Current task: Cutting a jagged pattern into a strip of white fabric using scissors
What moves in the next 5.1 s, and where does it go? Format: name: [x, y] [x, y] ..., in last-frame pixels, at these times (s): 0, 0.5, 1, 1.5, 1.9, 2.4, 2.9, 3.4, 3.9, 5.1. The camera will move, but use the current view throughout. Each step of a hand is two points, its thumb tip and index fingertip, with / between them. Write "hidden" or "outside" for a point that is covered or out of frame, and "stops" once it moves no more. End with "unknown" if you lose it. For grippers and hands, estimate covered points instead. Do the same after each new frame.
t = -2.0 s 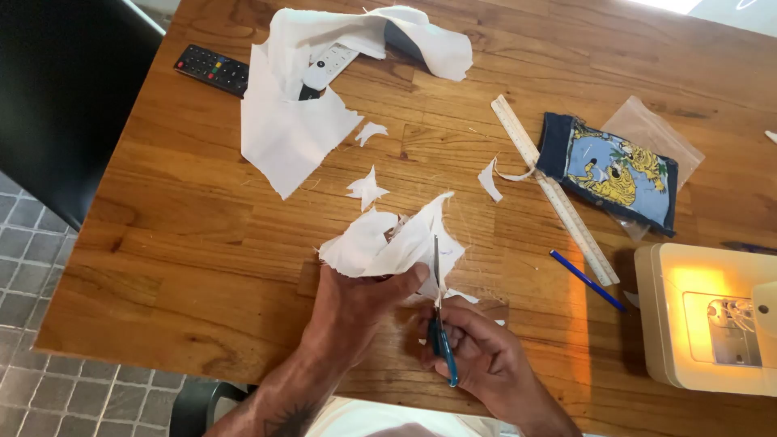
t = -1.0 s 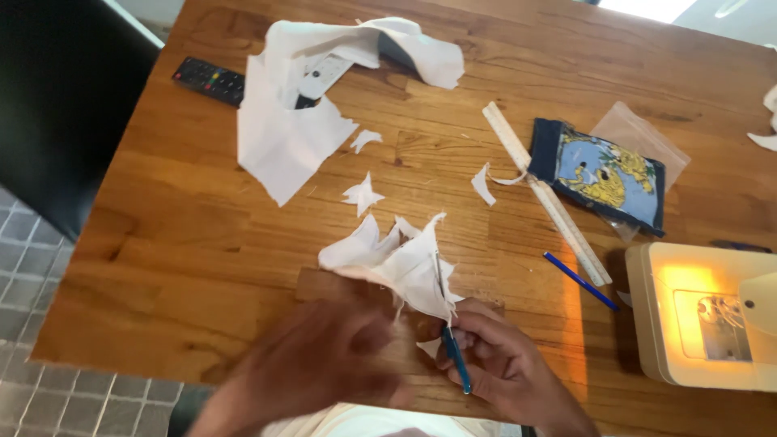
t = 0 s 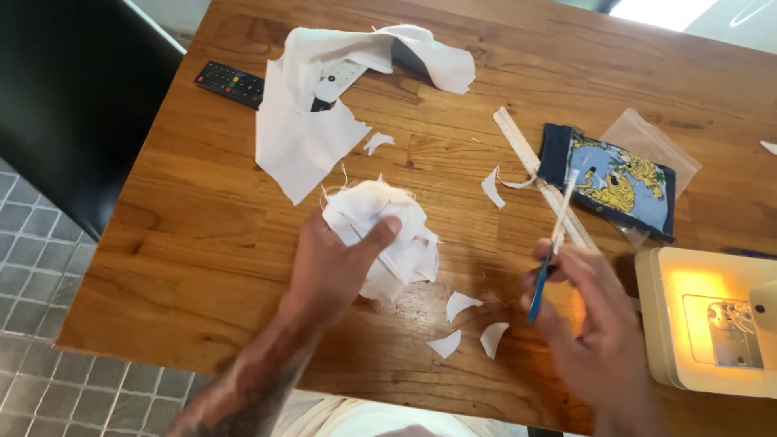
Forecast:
blue-handled scissors: [552, 248] [440, 306] [453, 308] [449, 311] [450, 306] [455, 312] [452, 310] [452, 311] [454, 319] [454, 308]
white fabric piece with pen markings: [386, 237] [397, 252] [412, 263] [412, 263] [412, 265] [417, 267] [412, 266] [415, 267] [414, 268] [419, 272]
left hand: [398, 224]/[397, 213] [410, 235]/[407, 241] [430, 266]/[413, 249] [433, 269]/[422, 254] [426, 275]/[407, 255] [437, 266]/[407, 268] [431, 261]/[413, 258] [434, 264]/[407, 269] [427, 259]/[399, 272] [440, 274]/[415, 278]
right hand: [527, 301]/[539, 250] [435, 357]/[429, 307] [457, 351]/[450, 302] [448, 349]/[443, 299] [455, 341]/[454, 287] [457, 344]/[448, 297] [457, 350]/[449, 302] [456, 355]/[447, 308] [457, 367]/[446, 318] [459, 342]/[454, 294]

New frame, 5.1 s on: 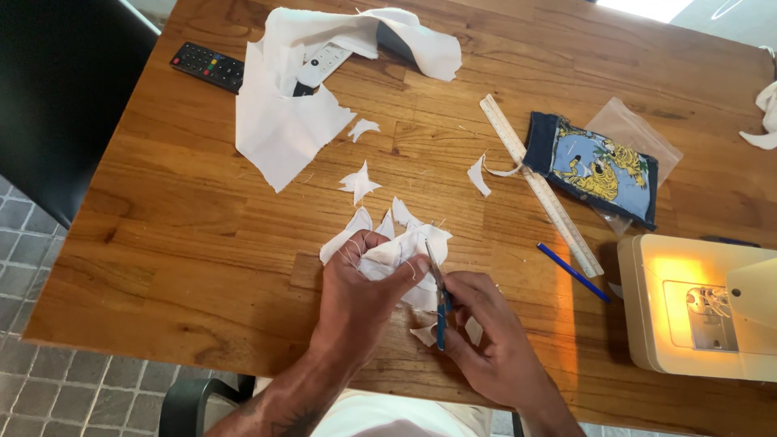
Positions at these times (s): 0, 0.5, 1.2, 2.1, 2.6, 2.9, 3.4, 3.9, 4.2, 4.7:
white fabric piece with pen markings: [404, 257] [404, 255] [407, 258] [404, 258] [400, 259] [396, 266] [397, 267] [402, 271] stops
left hand: [425, 260]/[399, 263] [424, 256]/[398, 256] [426, 256]/[390, 260] [426, 254]/[387, 260] [422, 261]/[397, 255] [420, 252]/[393, 245] [420, 258]/[399, 249] stops
right hand: [444, 328]/[440, 280] [446, 337]/[437, 293] [440, 354]/[433, 304] stops

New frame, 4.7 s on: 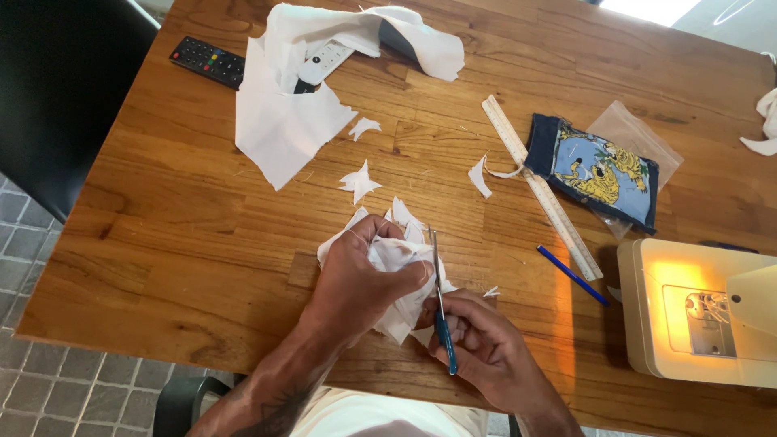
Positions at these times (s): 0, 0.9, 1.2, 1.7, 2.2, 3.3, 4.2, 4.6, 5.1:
blue-handled scissors: [439, 306] [441, 304] [471, 286] [538, 241] [498, 245] [497, 265] [447, 314] stops
white fabric piece with pen markings: [403, 274] [404, 282] [409, 285] [406, 283] [435, 249] [428, 229] [419, 237] stops
left hand: [426, 270]/[402, 251] [427, 263]/[399, 252] [419, 258]/[415, 240] [422, 250]/[423, 216] [438, 305]/[441, 270] [430, 231]/[435, 226] [422, 251]/[417, 252] [427, 275]/[413, 260] [424, 264]/[402, 255]
right hand: [435, 353]/[432, 306] [438, 349]/[429, 303] [467, 333]/[461, 287] [519, 260]/[524, 234] [495, 300]/[474, 245] [525, 312]/[489, 276] [457, 366]/[440, 318] [460, 372]/[447, 317] [461, 372]/[446, 321]

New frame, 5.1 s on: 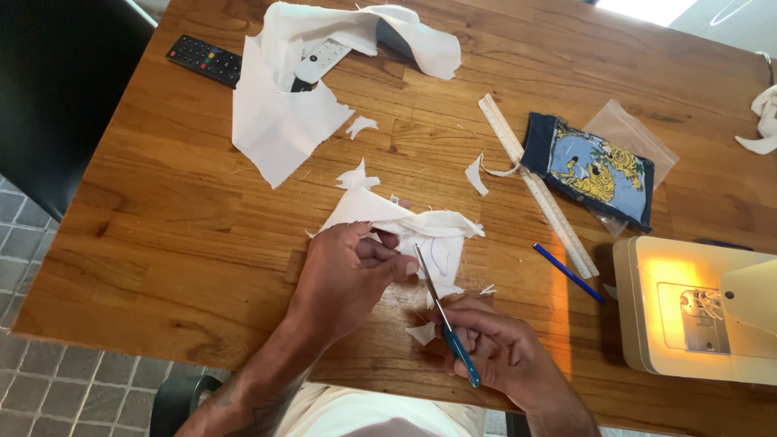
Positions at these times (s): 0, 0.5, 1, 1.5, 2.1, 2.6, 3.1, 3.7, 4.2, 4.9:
blue-handled scissors: [442, 318] [439, 316] [434, 317] [431, 314] [430, 308] [431, 307] [433, 300] [432, 303] [431, 304] [438, 307]
white fabric piece with pen markings: [415, 237] [413, 237] [413, 236] [412, 235] [413, 231] [416, 231] [421, 234] [421, 237] [413, 238] [426, 253]
left hand: [418, 263]/[397, 254] [416, 267]/[394, 257] [412, 265]/[389, 254] [412, 272]/[388, 255] [413, 256]/[398, 247] [418, 255]/[398, 254] [426, 259]/[404, 261] [425, 261]/[400, 256] [424, 267]/[415, 260] [424, 265]/[429, 202]
right hand: [456, 371]/[441, 320] [451, 367]/[440, 318] [445, 369]/[435, 321] [440, 365]/[432, 316] [435, 360]/[430, 308] [428, 354]/[421, 305] [428, 349]/[430, 293] [427, 354]/[433, 296] [429, 354]/[431, 301] [443, 355]/[437, 301]

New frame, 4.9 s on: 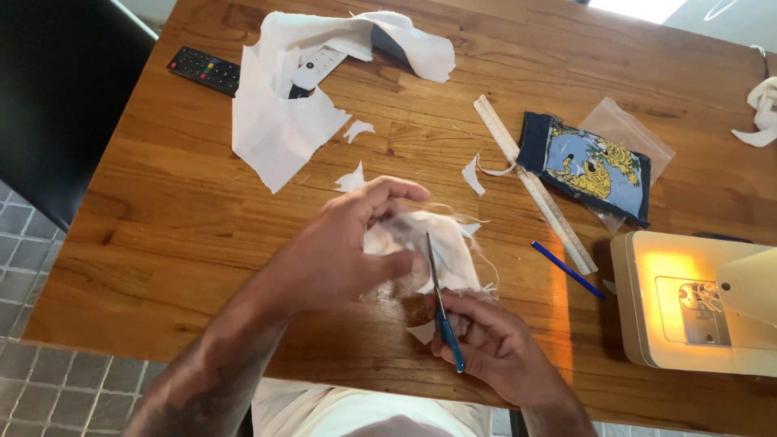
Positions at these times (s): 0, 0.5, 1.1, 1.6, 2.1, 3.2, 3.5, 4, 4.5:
blue-handled scissors: [439, 306] [436, 308] [434, 313] [433, 325] [467, 267] [442, 297] [443, 288] [440, 289] [471, 316]
white fabric piece with pen markings: [425, 251] [419, 249] [419, 258] [415, 265] [401, 198] [403, 261] [410, 261] [409, 267] [404, 294]
left hand: [424, 263]/[427, 202] [408, 267]/[413, 204] [415, 288]/[426, 177] [439, 286]/[433, 222] [409, 178]/[396, 173] [418, 239]/[417, 235] [423, 253]/[413, 237] [420, 259]/[411, 243] [426, 266]/[414, 277]
right hand: [445, 354]/[438, 300] [446, 356]/[436, 306] [443, 364]/[434, 309] [446, 364]/[429, 319] [458, 300]/[458, 260] [445, 337]/[433, 290] [452, 329]/[443, 273] [450, 328]/[442, 275] [521, 348]/[469, 319]

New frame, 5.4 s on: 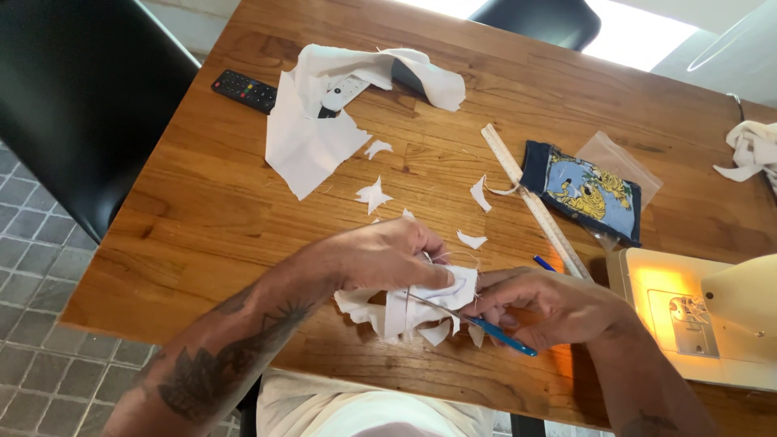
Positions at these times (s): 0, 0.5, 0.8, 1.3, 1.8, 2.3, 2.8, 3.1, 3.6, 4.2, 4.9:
blue-handled scissors: [466, 318] [471, 318] [468, 320] [458, 318] [460, 318] [456, 327] [455, 329] [457, 325] [485, 300] [438, 311] [438, 310]
white fabric piece with pen markings: [420, 300] [421, 302] [420, 303] [414, 293] [411, 301] [407, 304] [409, 308] [409, 305] [387, 274] [404, 262] [407, 284]
left hand: [449, 274]/[447, 279] [449, 286]/[442, 293] [449, 286]/[442, 294] [417, 324]/[440, 274] [411, 319]/[438, 296] [405, 326]/[439, 301] [409, 333]/[443, 306] [409, 327]/[447, 302] [402, 254]/[410, 239] [396, 242]/[385, 230] [412, 264]/[407, 252]
right hand: [512, 348]/[484, 333] [512, 351]/[497, 336] [505, 349]/[488, 335] [494, 341]/[457, 320] [482, 343]/[446, 325] [503, 342]/[453, 325] [501, 349]/[470, 344] [527, 324]/[465, 327] [499, 319]/[468, 296] [449, 337]/[439, 299] [446, 349]/[439, 299]

